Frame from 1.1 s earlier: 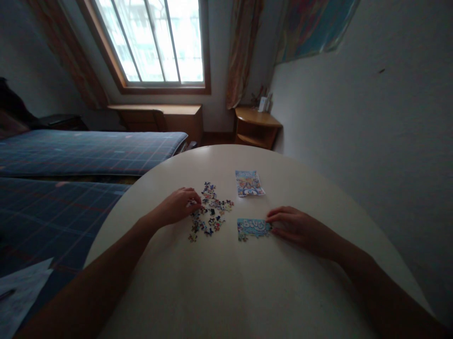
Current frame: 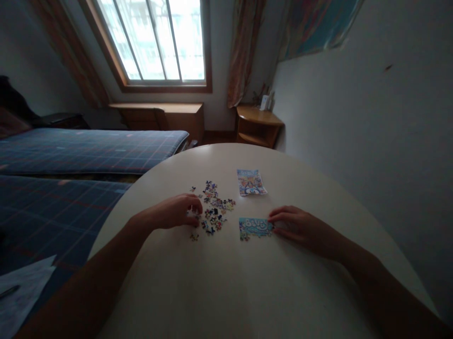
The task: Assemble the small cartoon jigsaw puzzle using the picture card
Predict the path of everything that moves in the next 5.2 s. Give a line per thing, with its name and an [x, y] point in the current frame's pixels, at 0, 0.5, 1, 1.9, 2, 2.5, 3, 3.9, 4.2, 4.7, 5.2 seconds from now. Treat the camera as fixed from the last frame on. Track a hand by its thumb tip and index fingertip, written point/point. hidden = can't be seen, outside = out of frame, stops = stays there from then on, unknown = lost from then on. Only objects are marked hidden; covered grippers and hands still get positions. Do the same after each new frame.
left hand: [199, 223]/[199, 217] [192, 207]/[192, 208] [194, 210]/[192, 204] [183, 192]/[183, 192] [185, 193]/[185, 193] [189, 195]/[189, 196] [193, 192]/[194, 190] [204, 194]/[208, 190] [208, 201]/[214, 194] [207, 197]/[209, 181] [206, 194]/[209, 184]

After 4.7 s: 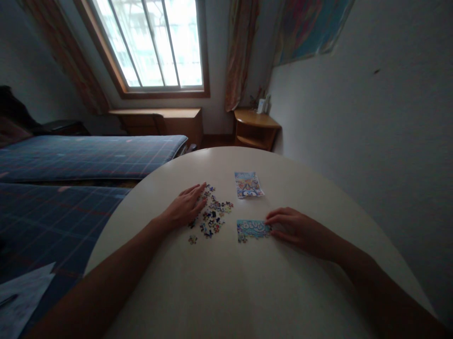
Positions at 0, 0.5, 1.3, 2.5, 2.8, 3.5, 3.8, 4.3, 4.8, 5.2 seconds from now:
left hand: [205, 200]/[207, 185] [204, 197]/[207, 187] [212, 207]/[212, 206] [205, 200]/[207, 200] [205, 200]/[207, 200] [207, 203]/[207, 202] [208, 205]/[208, 204] [208, 205]/[207, 206] [226, 225]/[232, 214] [216, 212]/[219, 210]

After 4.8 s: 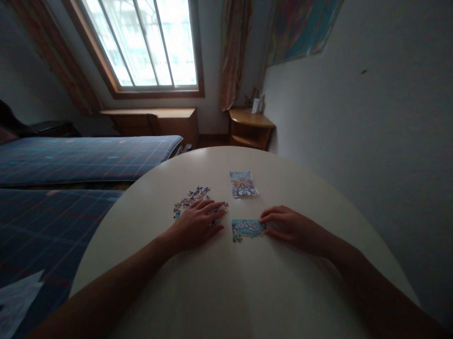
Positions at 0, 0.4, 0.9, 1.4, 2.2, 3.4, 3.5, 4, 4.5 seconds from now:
left hand: [221, 225]/[227, 214] [212, 212]/[215, 210] [212, 230]/[215, 220] [212, 227]/[215, 220] [209, 232]/[213, 227] [213, 229]/[216, 230] [214, 230]/[215, 230] [214, 231]/[214, 230] [210, 220]/[208, 221]

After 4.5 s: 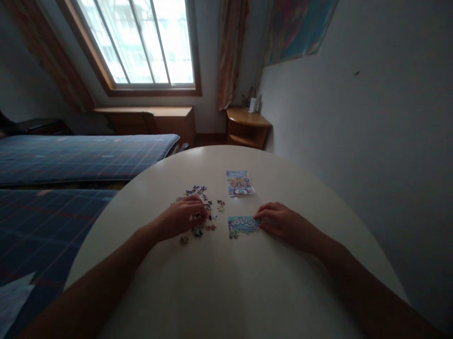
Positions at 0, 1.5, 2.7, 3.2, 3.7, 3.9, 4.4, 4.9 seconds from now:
pink-orange jigsaw piece: [212, 228] [220, 235] [245, 236] [246, 236] [247, 238] [247, 239] [246, 235] [245, 235]
left hand: [206, 219]/[205, 220] [215, 234]/[216, 235] [234, 250]/[246, 240] [235, 251]/[247, 240] [234, 250]/[246, 239] [233, 247]/[244, 237] [230, 243]/[240, 236] [228, 240]/[238, 236]
right hand: [261, 224]/[254, 221] [260, 226]/[253, 221] [251, 235]/[250, 238] [251, 235]/[252, 238] [253, 240]/[251, 241] [253, 241]/[252, 241] [253, 240]/[249, 238] [252, 238]/[247, 238]

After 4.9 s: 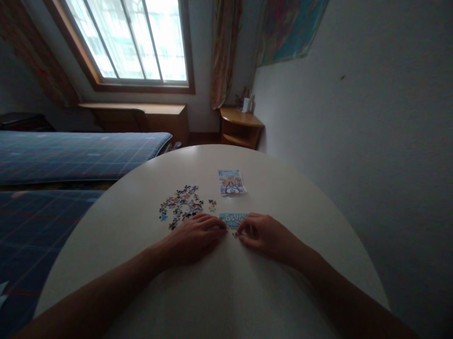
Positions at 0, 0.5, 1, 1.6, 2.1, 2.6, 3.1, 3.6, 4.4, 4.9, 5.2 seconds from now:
left hand: [219, 240]/[228, 235] [218, 240]/[229, 235] [216, 239]/[227, 236] [214, 239]/[227, 236] [215, 239]/[228, 236] [215, 239]/[229, 236] [215, 239]/[228, 237] [214, 239]/[227, 237] [214, 240]/[227, 237] [214, 240]/[227, 237] [209, 228]/[219, 226]
right hand: [243, 237]/[238, 237] [242, 238]/[240, 238] [237, 234]/[236, 234] [241, 236]/[239, 236] [242, 236]/[240, 235] [241, 234]/[241, 233] [242, 235]/[239, 232] [250, 243]/[241, 241] [255, 240]/[251, 235] [250, 246]/[238, 236] [253, 235]/[243, 222]

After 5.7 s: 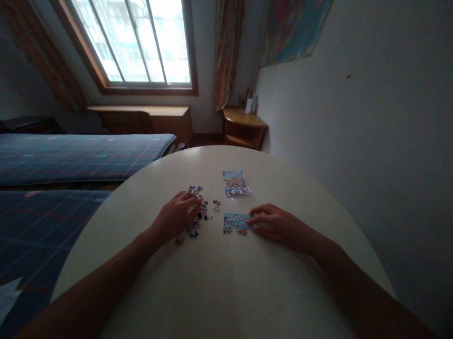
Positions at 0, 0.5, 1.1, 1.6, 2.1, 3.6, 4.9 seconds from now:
left hand: [201, 207]/[202, 206] [208, 214]/[213, 211] [199, 209]/[201, 208] [200, 213]/[204, 212] [192, 211]/[192, 207] [193, 202]/[194, 202] [177, 195]/[179, 196]

